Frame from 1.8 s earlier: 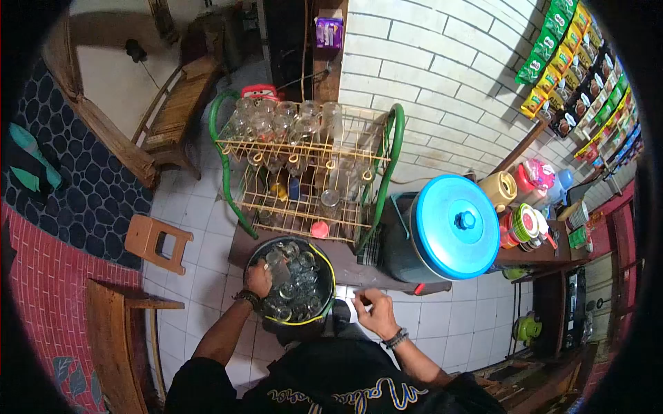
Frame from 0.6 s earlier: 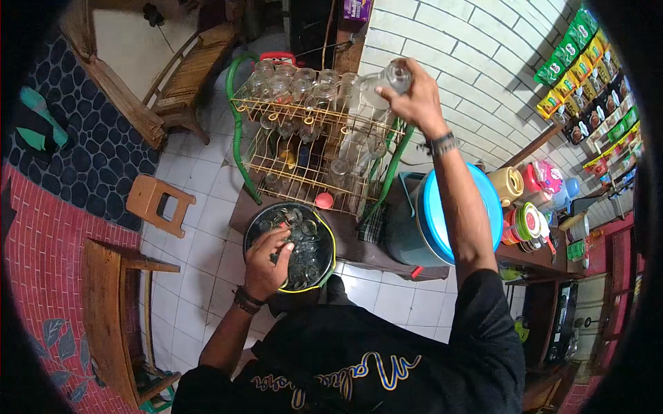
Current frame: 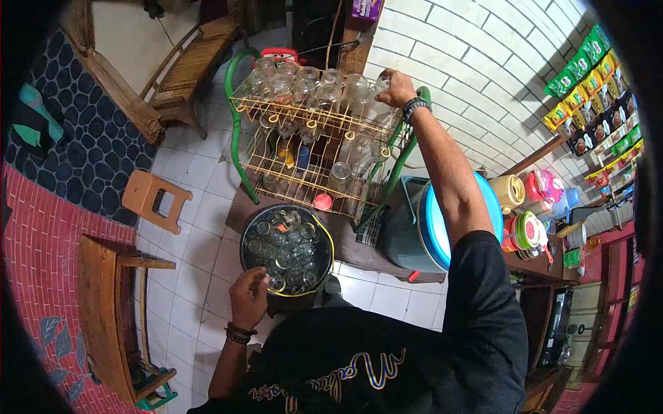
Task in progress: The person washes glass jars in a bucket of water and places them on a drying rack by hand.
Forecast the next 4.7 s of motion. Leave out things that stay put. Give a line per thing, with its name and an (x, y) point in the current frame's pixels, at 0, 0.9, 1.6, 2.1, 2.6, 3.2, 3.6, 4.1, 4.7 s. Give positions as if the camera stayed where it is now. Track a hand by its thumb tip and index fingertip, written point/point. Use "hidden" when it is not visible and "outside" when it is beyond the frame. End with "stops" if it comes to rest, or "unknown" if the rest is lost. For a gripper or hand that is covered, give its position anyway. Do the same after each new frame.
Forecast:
clear glass jar: hidden hidden hidden hidden (289, 217) (290, 214) (320, 231) hidden hidden
left hand: (266, 279)/(263, 271) (242, 264)/(238, 257) (241, 252)/(240, 248) (285, 229)/(279, 209) (293, 228)/(291, 210) (294, 224)/(284, 209) (328, 249)/(314, 226) (319, 262)/(318, 245) (311, 259)/(311, 249)
right hand: (378, 95)/(382, 77) (379, 137)/(388, 116) (351, 282)/(352, 288) (345, 281)/(347, 273) (372, 284)/(374, 280) (370, 278)/(374, 273) (320, 266)/(339, 226) (325, 279)/(340, 242) (322, 282)/(338, 248)

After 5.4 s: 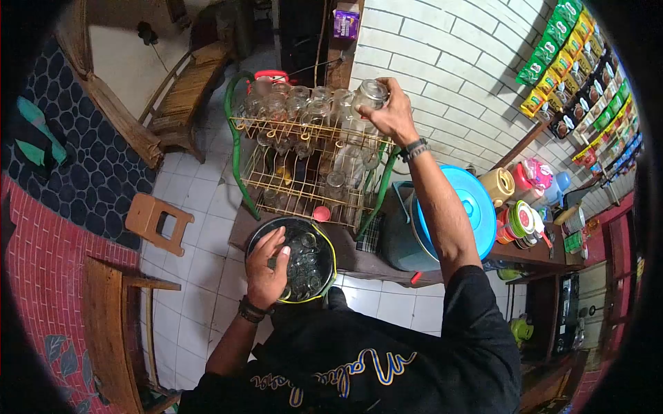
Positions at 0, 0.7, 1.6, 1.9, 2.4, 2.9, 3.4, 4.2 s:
clear glass jar: (368, 98) (342, 114) stops
clear glass jar: hidden hidden hidden hidden (317, 282) (310, 283) (316, 272) (369, 136)
left hand: (286, 250)/(283, 229) (271, 264)/(269, 249) (256, 264)/(255, 253) (257, 269)/(255, 258) (274, 282)/(269, 269) (285, 295)/(284, 279) stops
right hand: (360, 107)/(379, 82) (343, 123)/(347, 102) (340, 162)/(340, 155) (345, 237)/(345, 236) (317, 281)/(318, 271) (305, 293)/(310, 281) (310, 280)/(314, 266) (361, 140)/(368, 119)

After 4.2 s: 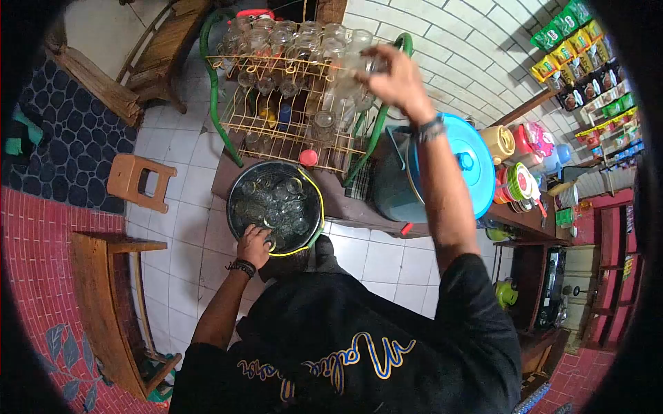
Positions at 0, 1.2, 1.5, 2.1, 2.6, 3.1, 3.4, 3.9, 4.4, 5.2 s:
tall clear glass jar: (358, 45) (358, 45) (358, 45) (358, 45) (358, 45) (358, 45) (358, 45) (358, 45) (336, 35) (336, 34)
right hand: (357, 72)/(366, 50) (369, 47)/(377, 40) (366, 49)/(377, 44) (369, 56)/(374, 47) (375, 54)/(376, 47) (373, 53)/(376, 52) (374, 52)/(375, 50) (377, 51)/(379, 40) (323, 35)/(336, 25) (332, 37)/(338, 27)

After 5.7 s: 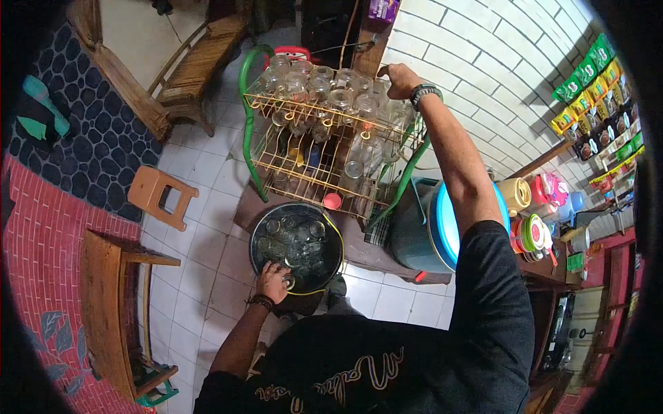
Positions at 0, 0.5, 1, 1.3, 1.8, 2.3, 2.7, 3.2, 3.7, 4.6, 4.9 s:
tall clear glass jar: (381, 91) (382, 92) (368, 86) (368, 85) (368, 87) (369, 88) (375, 88) (386, 92) (383, 91) (365, 87) (363, 81)
right hand: (389, 89)/(380, 77) (394, 93)/(383, 80) (366, 91)/(372, 77) (368, 90)/(373, 77) (369, 91)/(375, 81) (367, 91)/(375, 82) (373, 73)/(379, 72) (391, 92)/(385, 80) (390, 93)/(387, 85) (368, 90)/(373, 80) (364, 81)/(373, 71)

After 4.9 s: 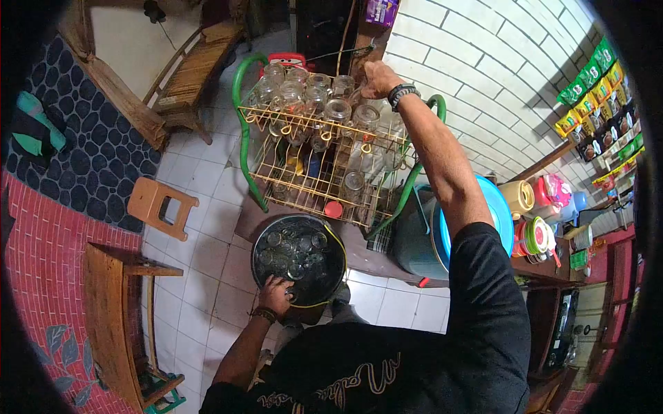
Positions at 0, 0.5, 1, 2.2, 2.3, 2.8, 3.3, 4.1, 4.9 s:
tall clear glass jar: (362, 89) (359, 89) (360, 91) (359, 90) (360, 90) (362, 93) (361, 92) (386, 97) (391, 104)
right hand: (362, 89)/(371, 78) (359, 93)/(360, 77) (355, 98)/(367, 80) (352, 96)/(364, 77) (355, 98)/(366, 80) (364, 102)/(370, 83) (359, 100)/(360, 82) (398, 102)/(390, 90) (409, 119)/(410, 100)

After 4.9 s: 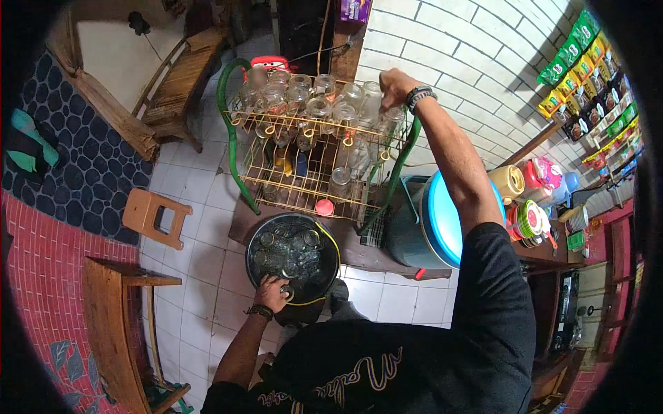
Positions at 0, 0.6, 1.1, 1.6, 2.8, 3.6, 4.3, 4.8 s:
tall clear glass jar: (371, 97) (362, 105) (357, 101) (351, 94) (343, 89) (349, 92) stops
right hand: (389, 111)/(389, 93) (388, 97)/(386, 89) (370, 114)/(369, 93) (364, 95)/(364, 81) (348, 88)/(341, 80) (382, 92)/(388, 91) (367, 93)/(377, 87) (394, 116)/(394, 105)

